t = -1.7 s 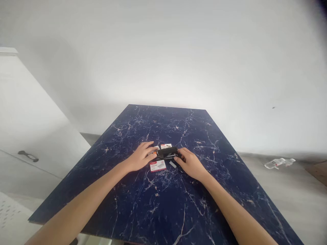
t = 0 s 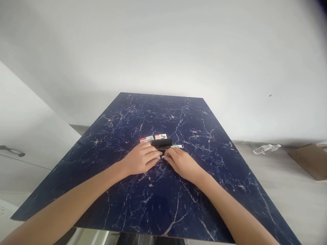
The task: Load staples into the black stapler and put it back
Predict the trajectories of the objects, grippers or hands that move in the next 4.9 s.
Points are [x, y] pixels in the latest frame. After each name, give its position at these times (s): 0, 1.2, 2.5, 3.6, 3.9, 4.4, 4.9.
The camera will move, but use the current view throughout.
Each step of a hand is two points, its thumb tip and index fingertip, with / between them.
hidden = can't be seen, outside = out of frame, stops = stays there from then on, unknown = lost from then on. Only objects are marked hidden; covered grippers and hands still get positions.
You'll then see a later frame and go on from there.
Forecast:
black stapler with orange button: [161, 144] [161, 144] [161, 144] [168, 138] [170, 138] [169, 140] [166, 145]
silver strip of staples: [164, 157] [178, 144] [176, 146] hidden hidden hidden hidden
red and white staple box: [152, 157] [152, 157] [152, 157] [152, 152] [154, 154] [154, 149] [155, 152]
left hand: [158, 159]/[163, 157] [149, 146]/[152, 145] [149, 149]/[153, 138] [156, 155]/[158, 145] [157, 158]/[162, 148] [154, 157]/[157, 146] [145, 141]/[148, 134]
right hand: [166, 157]/[165, 158] [183, 145]/[181, 145] [178, 149]/[179, 148] [169, 152]/[170, 141] [162, 145]/[166, 132] [167, 154]/[164, 138] [165, 159]/[161, 142]

